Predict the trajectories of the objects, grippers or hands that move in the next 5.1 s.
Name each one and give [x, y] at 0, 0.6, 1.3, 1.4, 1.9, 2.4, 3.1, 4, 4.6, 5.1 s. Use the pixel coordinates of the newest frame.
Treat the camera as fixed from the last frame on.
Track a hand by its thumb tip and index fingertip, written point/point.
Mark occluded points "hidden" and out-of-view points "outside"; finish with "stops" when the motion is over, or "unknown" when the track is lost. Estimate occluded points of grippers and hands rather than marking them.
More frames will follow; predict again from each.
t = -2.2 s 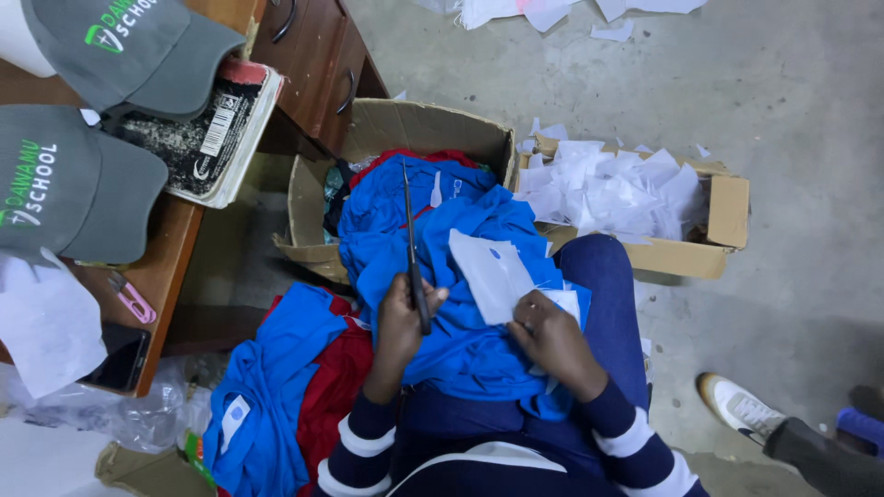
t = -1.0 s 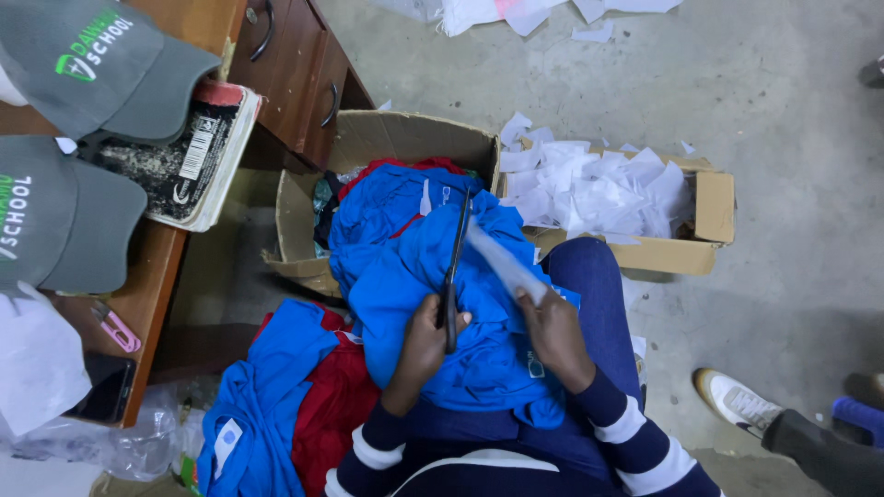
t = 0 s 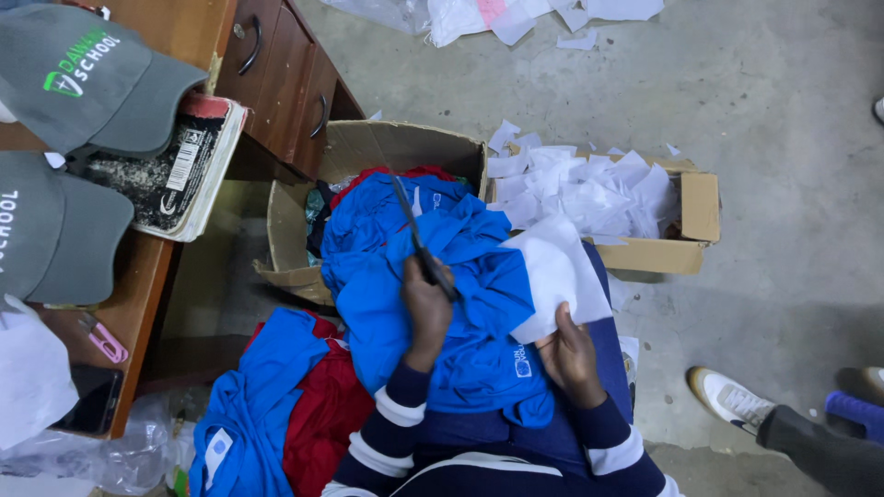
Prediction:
black-handled scissors: [418, 246] [485, 378] [490, 379] [492, 374] [501, 342] [507, 329] [496, 316] [404, 268] outside [306, 312]
blue T-shirt: [428, 283] [431, 300] [434, 306] [432, 307] [427, 304] [424, 306] [424, 305] [413, 317] [413, 316] [417, 308]
white backing sheet: [559, 276] [553, 282] [550, 282] [548, 283] [548, 294] [556, 306] [540, 315] [466, 284] [0, 375] [27, 377]
left hand: [445, 272]/[435, 269] [472, 444]/[474, 455] [488, 450]/[475, 467] [498, 443]/[493, 457] [507, 409]/[502, 412] [516, 387]/[509, 388] [514, 372]/[507, 380] [446, 310]/[432, 309] outside [339, 335]/[335, 324]
right hand: [571, 306]/[551, 291] [541, 311]/[531, 315] [542, 311]/[537, 287] [511, 323]/[523, 310] [530, 340]/[512, 358] [538, 345]/[524, 368] [527, 350]/[517, 377] [527, 323]/[522, 329] [509, 312]/[510, 335] [510, 329]/[510, 354]

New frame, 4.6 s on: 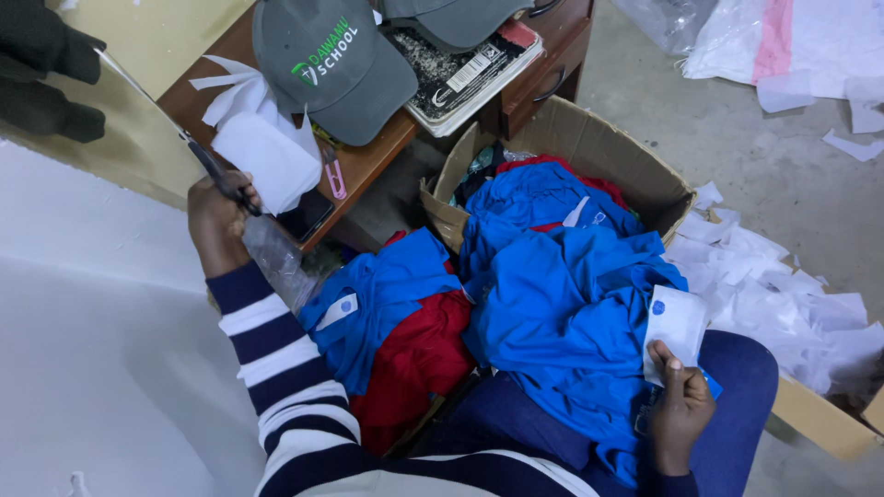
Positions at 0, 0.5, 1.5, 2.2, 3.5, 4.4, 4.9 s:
black-handled scissors: [189, 141] [503, 251] [674, 278] [673, 345] [664, 380] [604, 382] [591, 413]
blue T-shirt: [573, 311] [587, 307] [596, 287] [617, 301] [648, 309] [628, 306] [629, 309]
white backing sheet: [267, 162] [315, 181] stops
left hand: [246, 184]/[245, 186] [520, 287]/[517, 276] [661, 336]/[656, 318] [657, 409]/[651, 401] [625, 422]/[621, 411] [559, 398]/[554, 390] [562, 437]/[549, 432]
right hand: [678, 367]/[665, 388] [674, 383]/[658, 404] [746, 349]/[758, 368] [732, 380]/[722, 385] [735, 390]/[727, 414] [792, 389]/[792, 429] [780, 378]/[756, 379]

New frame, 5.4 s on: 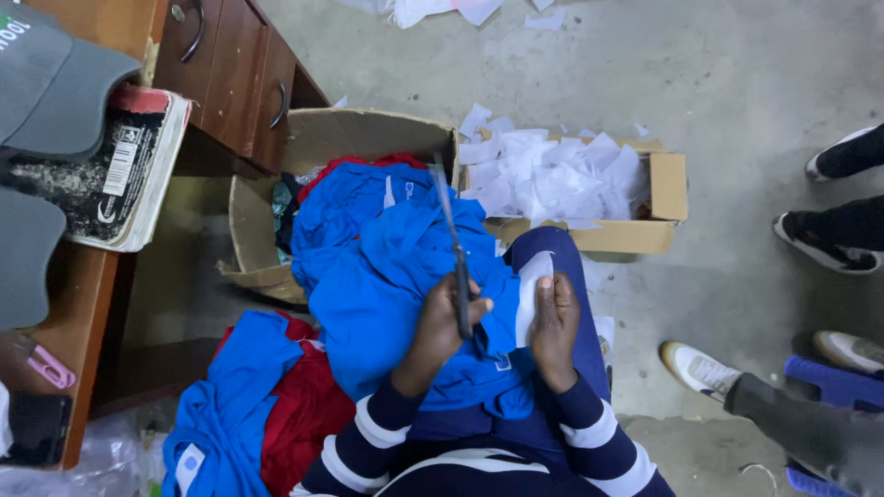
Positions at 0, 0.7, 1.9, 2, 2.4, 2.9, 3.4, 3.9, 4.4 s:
black-handled scissors: [459, 255] [470, 393] [482, 350] [482, 349] [483, 345] [477, 338] [420, 351] [415, 370] [417, 353]
left hand: [494, 312]/[479, 298] [458, 469]/[460, 462] [481, 411]/[469, 398] [482, 411]/[470, 394] [486, 408]/[472, 391] [476, 404]/[464, 400] [385, 399]/[377, 382] [393, 431]/[383, 425] [396, 405]/[388, 411]
right hand: [554, 288]/[537, 294] [525, 245]/[522, 266] [519, 290]/[508, 295] [520, 293]/[508, 297] [514, 312]/[506, 320] [515, 325]/[510, 319] [511, 308]/[476, 319] [462, 346]/[456, 336] [461, 344]/[461, 337]

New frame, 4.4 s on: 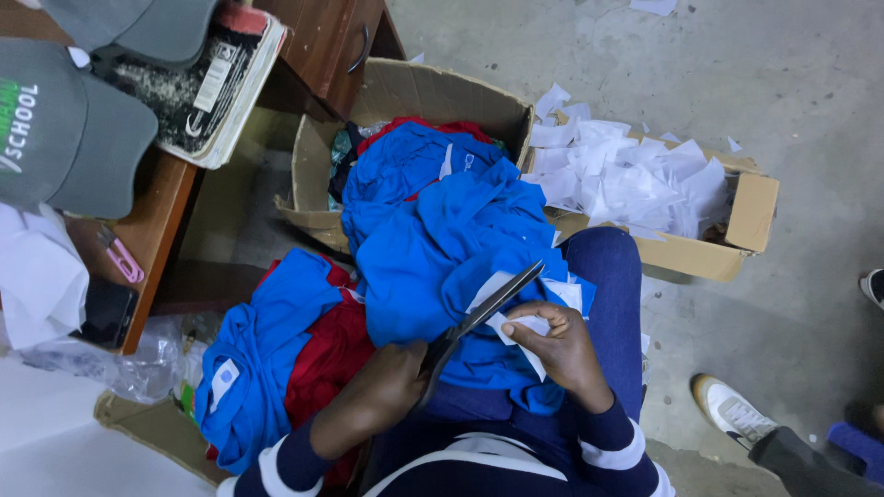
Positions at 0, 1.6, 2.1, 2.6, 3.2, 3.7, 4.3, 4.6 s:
black-handled scissors: [460, 330] [191, 268] [126, 386] [510, 269] [422, 245] [426, 261] [501, 289] [522, 284]
blue T-shirt: [453, 258] [342, 256] [241, 374] [274, 348] stops
blue T-shirt: [500, 369] [472, 316] [470, 291] [476, 286] [493, 273] [485, 273] [470, 281] [466, 281]
white backing sheet: hidden [512, 291] [512, 291] [556, 310] [498, 296] [497, 297] [529, 281] [530, 271]
left hand: [429, 375]/[421, 379] [271, 323]/[238, 289] [201, 415]/[186, 375] [514, 320]/[499, 305] [460, 306]/[451, 292] [482, 310]/[472, 302] [526, 365]/[524, 346] [540, 354]/[546, 341]
right hand: [508, 332]/[509, 325] [517, 275]/[519, 248] [543, 318]/[561, 267] [594, 337]/[577, 323] [505, 374]/[490, 363] [485, 361]/[507, 316] [569, 332]/[563, 316] [532, 322]/[583, 276]

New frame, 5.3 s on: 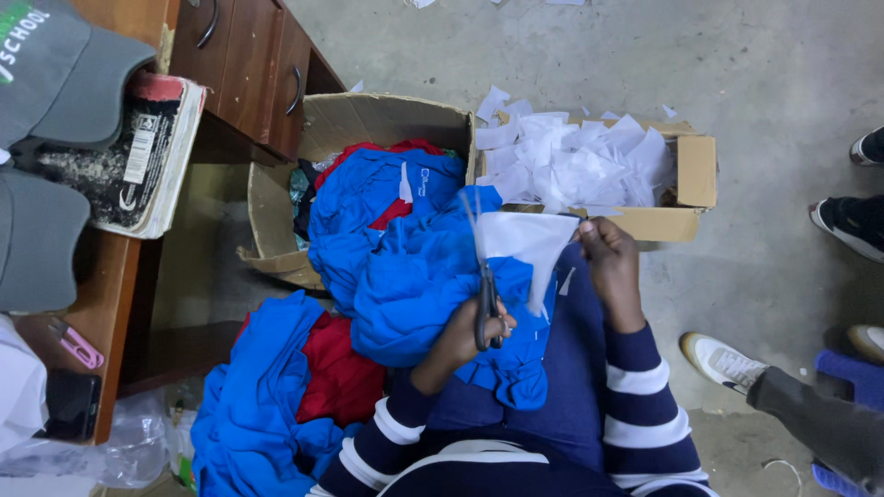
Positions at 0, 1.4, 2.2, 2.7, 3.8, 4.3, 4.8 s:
black-handled scissors: [485, 272] [559, 305] [493, 246] [438, 222] [452, 235] [467, 217] [484, 214]
blue T-shirt: [439, 293] [454, 287] [462, 283] [462, 283] [435, 305] [430, 299] [425, 302]
white backing sheet: [522, 246] [540, 265] [540, 254] [540, 254] [545, 302] [528, 280] [527, 289]
small white backing scrap: [566, 228] [588, 248] [607, 208] hidden hidden hidden hidden
left hand: [512, 330]/[510, 317] [566, 381]/[564, 371] [535, 310]/[524, 304] [504, 263]/[496, 250] [491, 287]/[478, 268] [484, 270]/[473, 251] [484, 267]/[474, 255]
right hand: [591, 226]/[579, 246] [608, 252]/[594, 264] [604, 176]/[599, 193] [593, 215]/[570, 247] [576, 302]/[561, 308] [521, 295]/[527, 306] [515, 311]/[517, 329]

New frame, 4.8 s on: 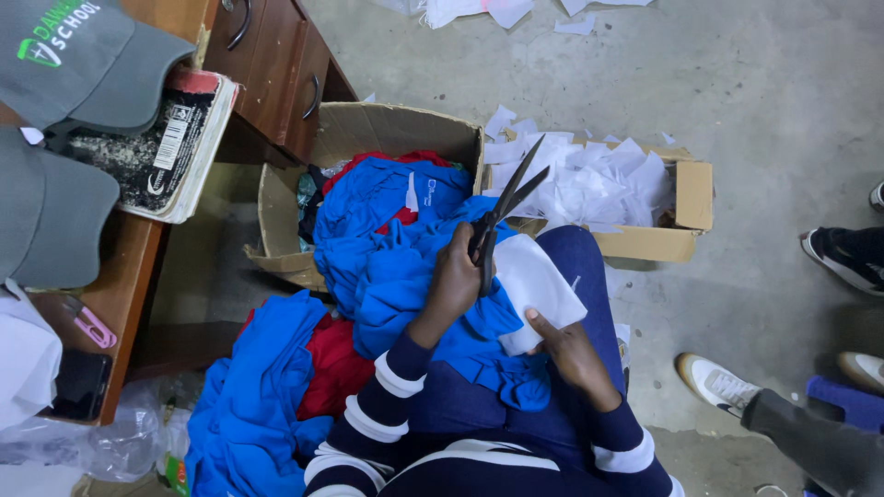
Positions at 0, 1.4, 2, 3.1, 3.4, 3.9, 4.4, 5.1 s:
black-handled scissors: [495, 217] [474, 373] [471, 349] [405, 250] [413, 263] outside [275, 308] [413, 241]
blue T-shirt: [435, 297] [441, 287] [425, 283] [426, 282] [413, 292] [411, 308] [417, 298] [454, 298]
white backing sheet: [536, 287] [518, 261] [497, 281] [499, 286] [468, 287] outside [8, 364] [8, 364]
left hand: [492, 268]/[482, 256] [475, 444]/[471, 453] [487, 402]/[493, 410] [442, 293]/[442, 299] [454, 302]/[438, 295] outside [314, 322]/[312, 312] [447, 277]/[438, 271]
right hand: [522, 309]/[522, 329] [515, 292]/[509, 275] [491, 322]/[490, 355] [483, 326]/[474, 309] [468, 333]/[475, 307] [453, 338]/[470, 348] [478, 337]/[465, 335] [541, 292]/[536, 293]

